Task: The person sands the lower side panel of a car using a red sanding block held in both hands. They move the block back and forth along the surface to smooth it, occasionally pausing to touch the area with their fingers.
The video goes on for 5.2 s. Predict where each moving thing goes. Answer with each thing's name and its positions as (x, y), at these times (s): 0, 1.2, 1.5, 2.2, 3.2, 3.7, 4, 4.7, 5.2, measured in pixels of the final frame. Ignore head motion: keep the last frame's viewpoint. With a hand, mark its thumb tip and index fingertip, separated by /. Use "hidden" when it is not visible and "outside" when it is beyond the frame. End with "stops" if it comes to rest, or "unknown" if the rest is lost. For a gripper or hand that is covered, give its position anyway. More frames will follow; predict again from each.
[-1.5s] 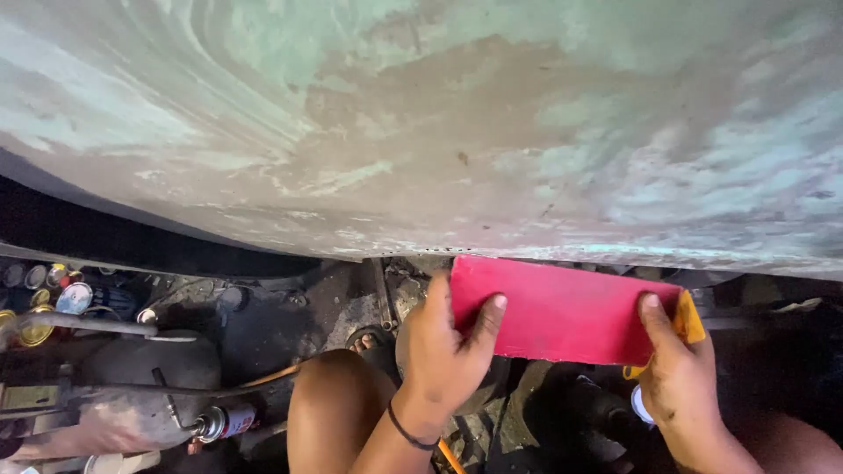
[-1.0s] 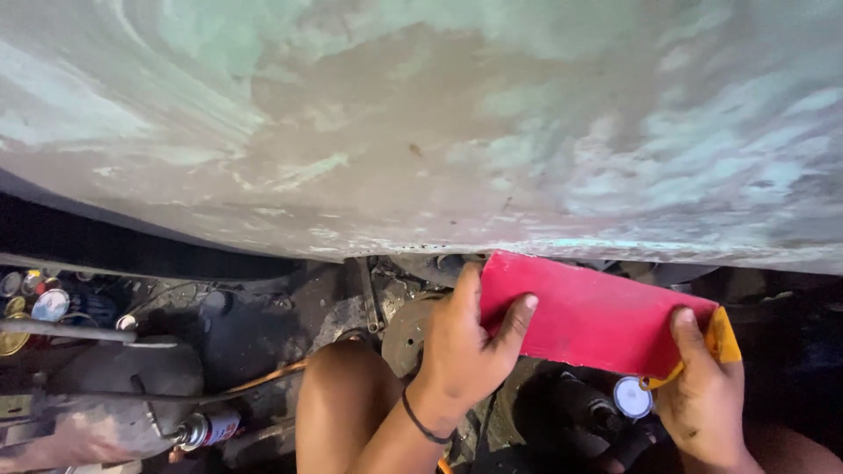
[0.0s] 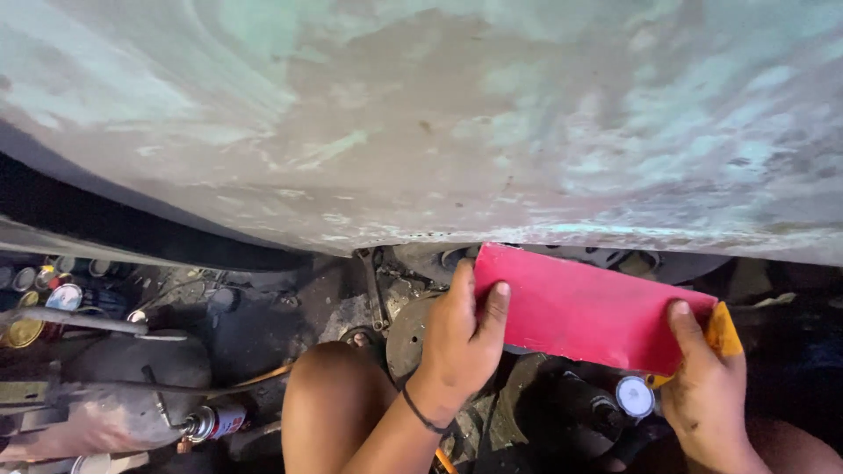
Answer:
red rectangular sanding block: (593, 308) (545, 297) (566, 299) (651, 324) (745, 381) (732, 380) (728, 382) (702, 384) (675, 363)
yellow plastic scraper: (715, 340) (665, 313) (686, 322) (785, 375) hidden hidden hidden hidden hidden
left hand: (503, 288)/(486, 296) (460, 277)/(451, 287) (485, 278)/(473, 289) (571, 291)/(542, 294) (640, 327)/(651, 306) (616, 316)/(628, 295) (612, 313)/(628, 295) (587, 313)/(602, 295) (534, 311)/(552, 286)
right hand: (681, 306)/(681, 300) (629, 287)/(634, 282) (653, 292)/(655, 286) (749, 332)/(748, 326) outside outside outside (840, 453)/outside (813, 415)/(817, 388)

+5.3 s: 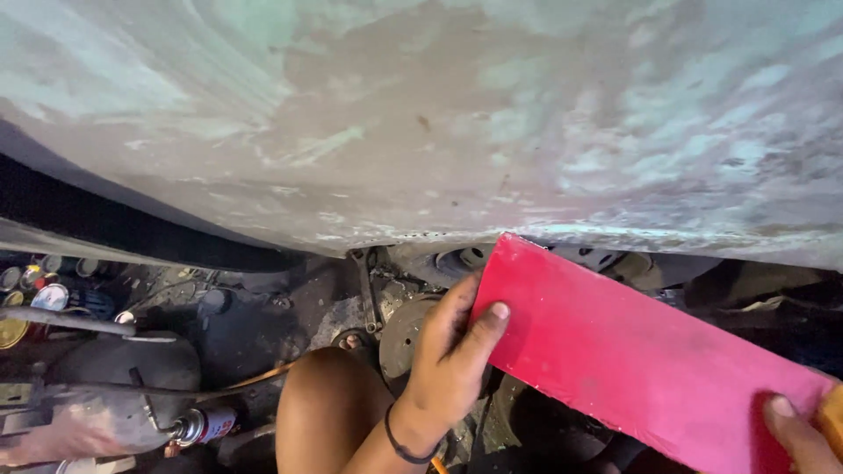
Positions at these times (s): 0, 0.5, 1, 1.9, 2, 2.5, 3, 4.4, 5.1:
red rectangular sanding block: (643, 357) (557, 319) (521, 303) (557, 303) (558, 302) (565, 302) (618, 309) (523, 294) (608, 310)
yellow plastic scraper: (830, 416) (718, 356) (653, 318) (674, 336) (674, 335) (680, 338) (732, 352) (640, 313) (734, 354)
left hand: (502, 305)/(521, 274) (445, 299)/(452, 275) (436, 286)/(426, 296) (481, 283)/(467, 292) (482, 283)/(466, 293) (493, 284)/(479, 287) (549, 287)/(526, 281) (443, 282)/(424, 300) (528, 287)/(517, 276)
right hand: (776, 402)/(783, 377) (661, 329)/(678, 324) (613, 298)/(621, 288) (649, 308)/(647, 291) (650, 308)/(647, 291) (658, 309)/(657, 293) (707, 324)/(709, 307) (611, 290)/(617, 278) (706, 323)/(709, 309)

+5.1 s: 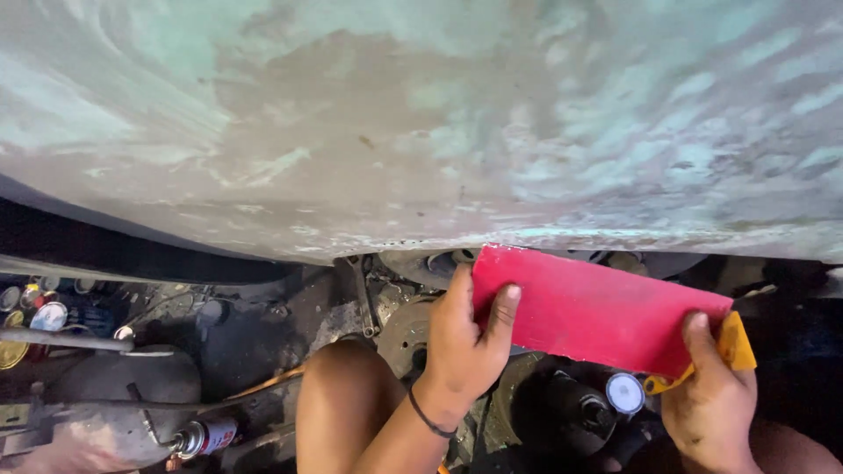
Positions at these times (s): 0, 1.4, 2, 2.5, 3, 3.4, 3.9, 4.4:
red rectangular sanding block: (597, 311) (506, 301) (524, 298) (555, 310) (643, 319) (626, 322) (604, 321) (602, 319)
yellow plastic scraper: (726, 350) (628, 317) (643, 319) (691, 342) (779, 373) (767, 367) (749, 362) (747, 360)
left hand: (513, 293)/(503, 281) (422, 291)/(419, 289) (441, 290)/(434, 291) (474, 290)/(463, 296) (561, 295)/(540, 288) (539, 297)/(526, 294) (516, 299)/(506, 294) (518, 298)/(494, 314)
right hand: (697, 319)/(699, 305) (599, 290)/(601, 281) (616, 294)/(618, 278) (657, 314)/(659, 303) (745, 336)/(751, 320) (730, 330)/(736, 317) (708, 325)/(716, 317) (705, 326)/(711, 315)

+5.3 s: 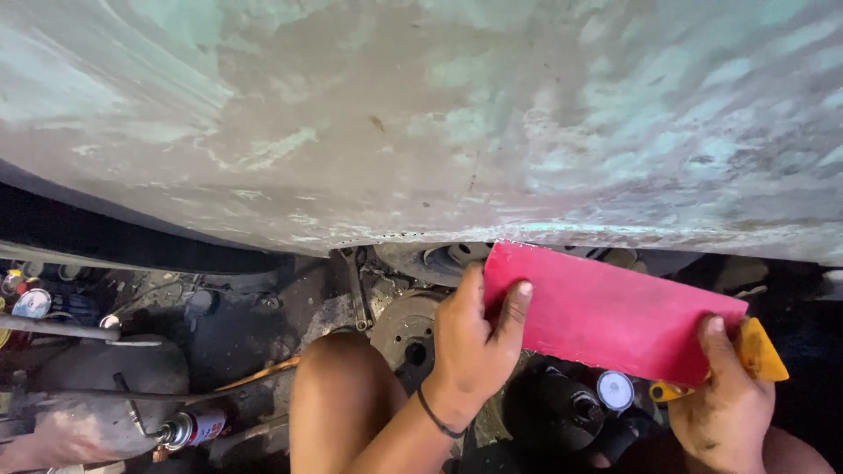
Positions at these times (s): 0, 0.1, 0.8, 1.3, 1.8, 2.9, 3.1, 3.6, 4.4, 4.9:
red rectangular sanding block: (609, 312) (608, 316) (601, 311) (640, 317) (567, 304) (559, 305) (591, 313) (668, 334) (679, 331) (654, 316)
yellow plastic scraper: (751, 359) (751, 358) (741, 356) (776, 371) (701, 337) (692, 336) (731, 357) (813, 398) (833, 391) (806, 363)
left hand: (525, 289)/(503, 295) (521, 290)/(498, 299) (516, 288)/(502, 283) (557, 290)/(535, 277) (475, 286)/(461, 290) (476, 285)/(459, 297) (507, 289)/(490, 293) (584, 299)/(559, 286) (599, 299)/(578, 296) (569, 292)/(545, 295)
right hand: (710, 324)/(723, 316) (714, 322)/(718, 317) (703, 320)/(717, 312) (747, 333)/(751, 325) (664, 302)/(674, 298) (657, 305)/(663, 302) (691, 323)/(701, 314) (775, 357)/(786, 352) (788, 347)/(789, 334) (759, 322)/(770, 319)

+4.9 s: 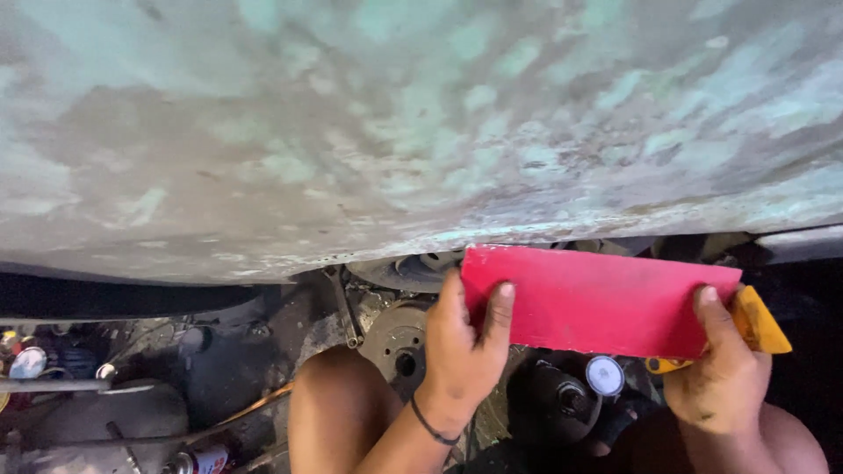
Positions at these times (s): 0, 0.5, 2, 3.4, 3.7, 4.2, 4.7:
red rectangular sanding block: (599, 302) (505, 305) (507, 303) (552, 301) (492, 303) (479, 300) (531, 309)
yellow plastic scraper: (752, 328) (647, 313) (647, 315) (702, 320) (631, 307) (610, 303) (677, 325)
left hand: (507, 291)/(491, 295) (410, 306)/(402, 306) (412, 302)/(408, 298) (457, 301)/(449, 293) (400, 308)/(394, 305) (395, 308)/(389, 305) (441, 306)/(432, 305)
right hand: (705, 293)/(715, 288) (600, 290)/(618, 277) (598, 294)/(614, 277) (647, 295)/(664, 272) (581, 284)/(602, 273) (568, 283)/(585, 274) (627, 299)/(632, 285)

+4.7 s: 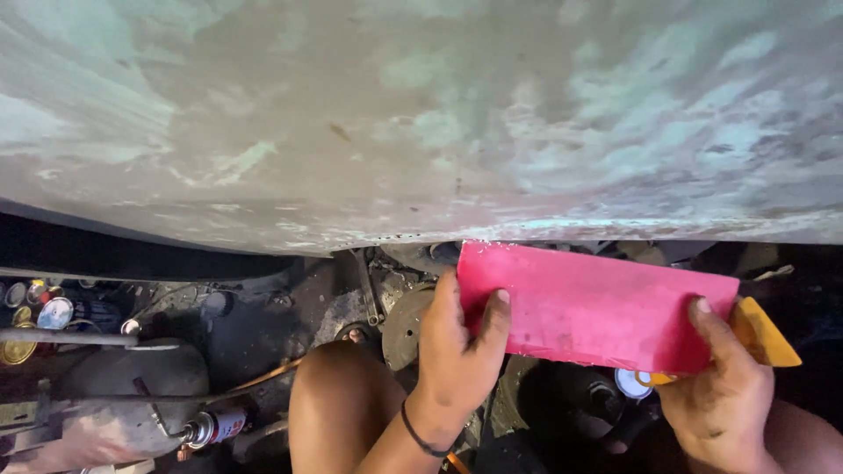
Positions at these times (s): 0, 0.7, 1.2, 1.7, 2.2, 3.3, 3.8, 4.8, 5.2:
red rectangular sanding block: (594, 307) (665, 319) (607, 308) (595, 295) (582, 296) (661, 303) (650, 301) (644, 301) (630, 300)
yellow plastic scraper: (757, 340) (841, 365) (770, 345) (748, 317) (710, 316) (836, 341) (827, 339) (811, 338) (802, 338)
left hand: (500, 295)/(486, 293) (570, 298)/(554, 283) (512, 297)/(499, 290) (512, 293)/(489, 301) (507, 295)/(480, 302) (553, 298)/(521, 299) (545, 297)/(513, 302) (546, 289)/(520, 292) (529, 292)/(513, 284)
right hand: (699, 306)/(706, 291) (777, 323)/(782, 322) (713, 309)/(740, 304) (693, 285)/(718, 278) (665, 288)/(666, 269) (778, 305)/(797, 307) (764, 297)/(782, 305) (760, 303)/(767, 304) (745, 299)/(769, 288)

